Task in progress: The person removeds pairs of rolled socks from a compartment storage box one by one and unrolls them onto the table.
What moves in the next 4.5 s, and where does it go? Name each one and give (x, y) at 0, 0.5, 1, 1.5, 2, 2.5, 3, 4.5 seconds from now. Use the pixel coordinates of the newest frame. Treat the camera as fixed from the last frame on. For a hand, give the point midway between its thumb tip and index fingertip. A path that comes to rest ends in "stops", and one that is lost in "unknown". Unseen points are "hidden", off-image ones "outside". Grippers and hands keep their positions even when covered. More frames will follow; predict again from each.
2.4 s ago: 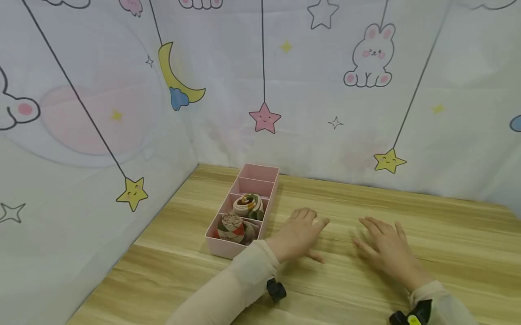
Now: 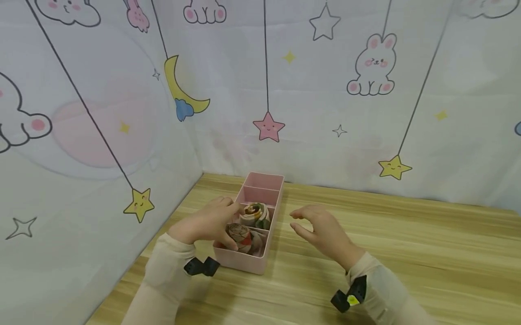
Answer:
beige argyle sock pair: (243, 239) (243, 239) (238, 235) (236, 235) (238, 235) (240, 233) (245, 231) (304, 257)
left hand: (236, 230) (226, 234) (225, 236) (226, 236) (226, 236) (229, 233) (227, 235) (288, 236)
right hand: (286, 219) (256, 225) (235, 233) (232, 232) (232, 233) (232, 227) (240, 217) (301, 240)

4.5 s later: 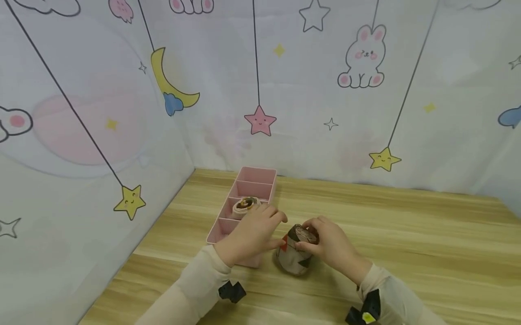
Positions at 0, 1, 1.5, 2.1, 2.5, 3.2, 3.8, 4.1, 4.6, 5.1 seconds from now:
beige argyle sock pair: (296, 250) (311, 241) (310, 244) (308, 246) (304, 250) (301, 252) (304, 248) stops
left hand: (280, 231) (299, 244) (294, 239) (294, 236) (295, 241) (291, 241) (292, 246) (295, 257) (296, 264) (296, 270)
right hand: (294, 234) (302, 225) (303, 231) (305, 236) (304, 242) (303, 248) (308, 240) (309, 238) (307, 232) (305, 228)

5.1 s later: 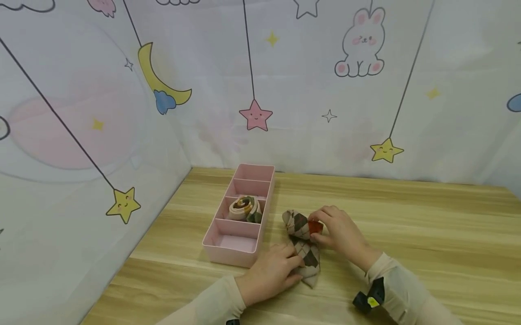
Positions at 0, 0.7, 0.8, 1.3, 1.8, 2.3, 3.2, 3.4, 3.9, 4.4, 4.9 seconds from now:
right hand: (304, 226) (302, 227) (302, 228) (304, 226) (307, 221) (307, 215) (306, 212) (307, 213) (309, 210) (312, 206) (313, 201)

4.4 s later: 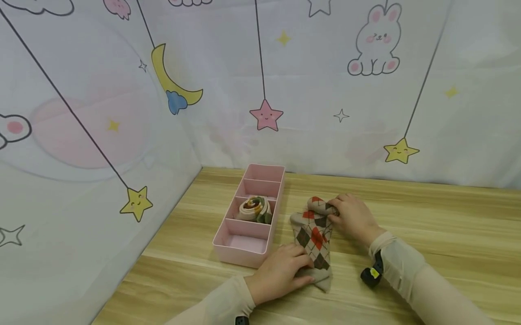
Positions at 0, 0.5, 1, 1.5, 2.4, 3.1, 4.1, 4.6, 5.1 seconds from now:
right hand: (323, 208) (324, 203) (324, 200) (325, 201) (324, 200) (325, 200) (329, 195) (331, 191) (334, 191)

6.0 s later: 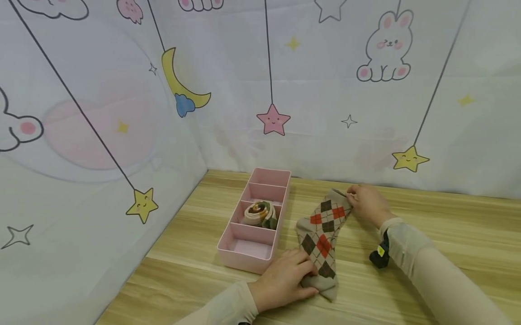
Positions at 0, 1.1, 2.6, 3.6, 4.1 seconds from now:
beige argyle sock pair: (322, 241) (320, 241) (341, 232) (356, 238) (353, 239)
left hand: (311, 280) (310, 280) (331, 278) (358, 296) (353, 304)
right hand: (341, 194) (337, 200) (349, 188) (369, 200) (367, 205)

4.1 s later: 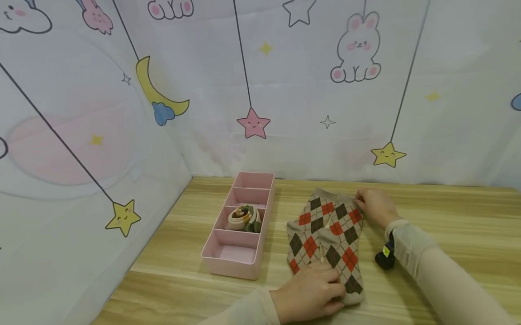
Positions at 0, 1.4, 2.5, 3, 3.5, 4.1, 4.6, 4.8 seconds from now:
beige argyle sock pair: (327, 239) (315, 254) stops
left hand: (337, 299) (304, 250) (227, 238) (220, 243) stops
right hand: (349, 201) (347, 189) (310, 186) (268, 202) (246, 212) (241, 215) (245, 214) (245, 211)

